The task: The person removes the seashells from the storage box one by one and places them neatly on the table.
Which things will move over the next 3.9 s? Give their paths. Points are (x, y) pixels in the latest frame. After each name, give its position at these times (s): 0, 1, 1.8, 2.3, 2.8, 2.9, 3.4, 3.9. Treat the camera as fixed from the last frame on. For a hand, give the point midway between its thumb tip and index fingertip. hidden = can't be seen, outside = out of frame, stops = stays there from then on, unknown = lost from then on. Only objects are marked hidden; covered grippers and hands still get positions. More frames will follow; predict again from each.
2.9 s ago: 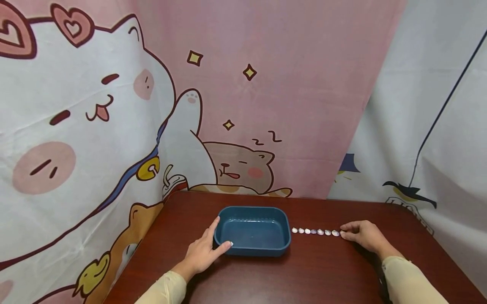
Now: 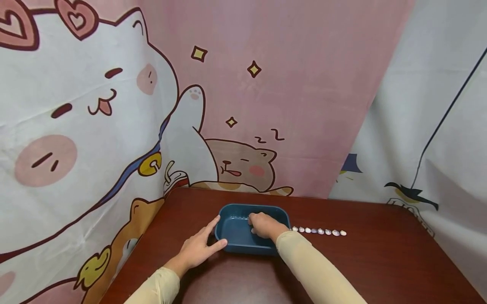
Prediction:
right hand: (256, 229) (256, 231) (257, 235) (259, 230) (356, 223) (362, 230) (356, 235) (356, 235)

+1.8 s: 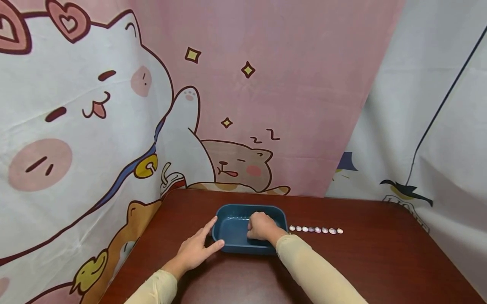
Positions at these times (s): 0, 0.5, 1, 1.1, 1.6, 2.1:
right hand: (255, 234) (256, 230) (352, 221) (359, 228) (353, 233) (352, 233)

